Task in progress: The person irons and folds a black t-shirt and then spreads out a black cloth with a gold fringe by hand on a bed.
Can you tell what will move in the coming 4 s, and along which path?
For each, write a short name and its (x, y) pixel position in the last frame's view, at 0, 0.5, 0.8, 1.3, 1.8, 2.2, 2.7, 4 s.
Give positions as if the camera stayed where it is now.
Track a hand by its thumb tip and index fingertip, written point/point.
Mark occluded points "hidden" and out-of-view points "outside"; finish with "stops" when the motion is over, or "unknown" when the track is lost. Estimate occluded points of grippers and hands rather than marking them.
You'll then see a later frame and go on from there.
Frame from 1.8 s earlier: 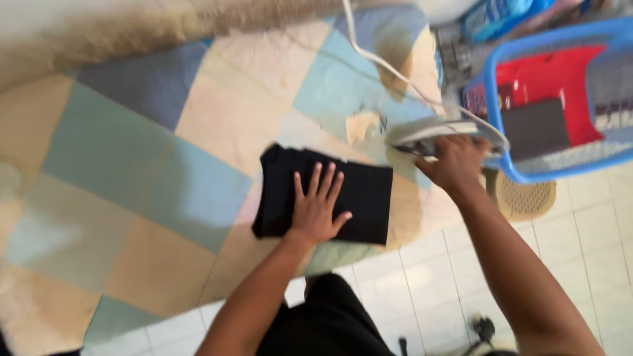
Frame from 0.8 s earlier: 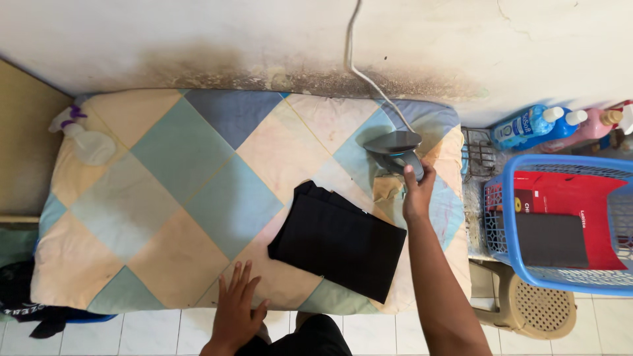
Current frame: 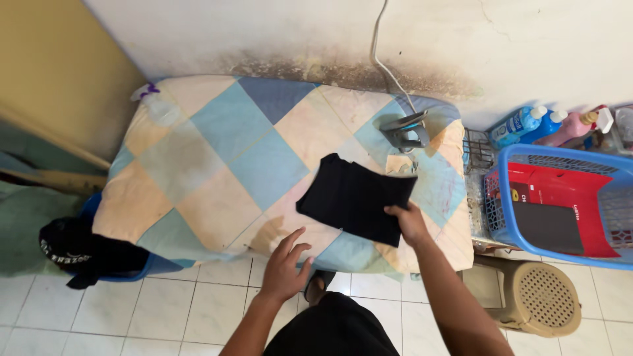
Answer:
folded black t-shirt: (356, 200) (341, 241) (356, 296) (579, 264) outside (567, 221) (539, 221) (611, 206)
left hand: (310, 260)/(308, 249) (304, 237)/(317, 223) (352, 271)/(360, 256) (527, 249)/(528, 236) (545, 207)/(535, 201) (513, 223)/(494, 200) (497, 238)/(496, 209) (533, 257)/(526, 252)
right hand: (388, 209)/(387, 202) (333, 264)/(335, 245) (378, 324)/(376, 301) outside/(615, 237) outside (594, 243)/(578, 235) (562, 246)/(562, 236) (542, 265)/(538, 241)

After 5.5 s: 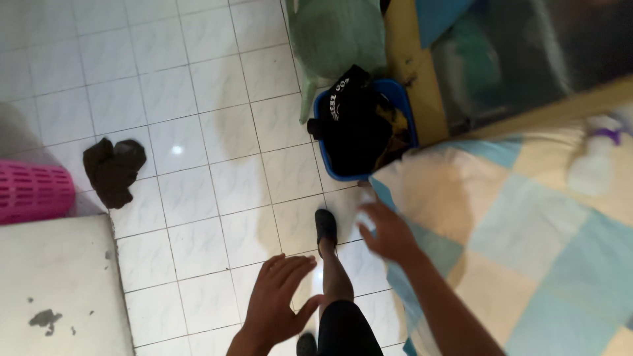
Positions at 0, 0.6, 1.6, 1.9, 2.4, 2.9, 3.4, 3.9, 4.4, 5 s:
black cloth with gold fringe: (388, 127) (357, 137) (444, 68) (528, 191) outside outside outside outside outside outside
left hand: (321, 295)/(312, 259) (262, 300)/(261, 292) (278, 234)/(281, 226) (305, 262)/(304, 210) outside outside outside outside outside outside
right hand: (359, 223)/(360, 207) (337, 129)/(350, 128) (508, 69)/(505, 62) outside outside outside outside outside outside outside

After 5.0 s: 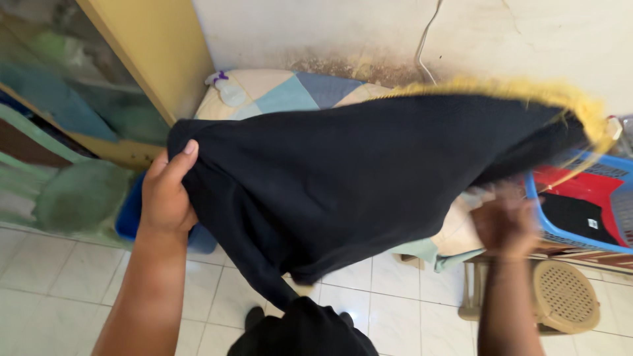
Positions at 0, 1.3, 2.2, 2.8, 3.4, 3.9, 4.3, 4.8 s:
black cloth with gold fringe: (356, 178) (341, 195) (321, 163) (310, 181) (320, 140) (320, 127) (313, 137) (323, 155)
left hand: (192, 146)/(207, 131) (168, 179)/(183, 150) (144, 88)/(120, 41) (150, 110)/(150, 90) (95, 74)/(97, 62) (93, 61)/(99, 58) (99, 67)/(101, 62) (112, 72)/(96, 52)
right hand: (464, 235)/(456, 212) (521, 195)/(539, 153) (549, 144)/(547, 114) (475, 169)/(482, 144) (561, 100)/(580, 64) (583, 81)/(601, 49) (580, 94)/(599, 66) (574, 116)/(589, 92)

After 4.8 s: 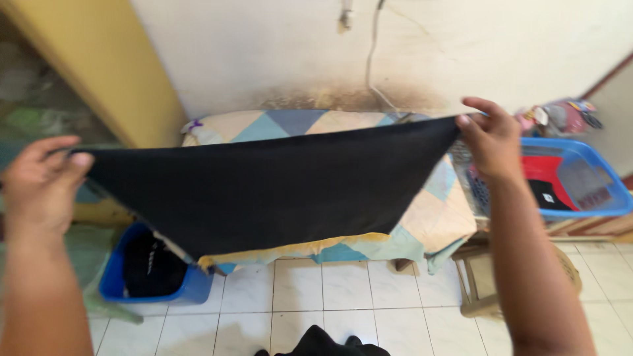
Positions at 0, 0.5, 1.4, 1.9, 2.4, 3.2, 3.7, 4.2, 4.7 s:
black cloth with gold fringe: (282, 193) (282, 206) (275, 220) (281, 215) (286, 208) (293, 222) (296, 218) (299, 222) (302, 242)
left hand: (78, 161)/(61, 147) (78, 193)/(62, 190) (181, 163)/(176, 162) (197, 160)/(198, 161) (214, 243)/(190, 238) (204, 271)/(204, 270) (210, 270)/(209, 272) (216, 281)/(212, 286) (279, 247)/(270, 228)
right hand: (460, 120)/(465, 101) (473, 164)/(476, 161) (355, 142)/(356, 143) (342, 148)/(350, 146) (341, 221)/(353, 202) (380, 249)/(382, 254) (381, 251)/(381, 251) (386, 253)/(396, 256) (301, 234)/(302, 216)

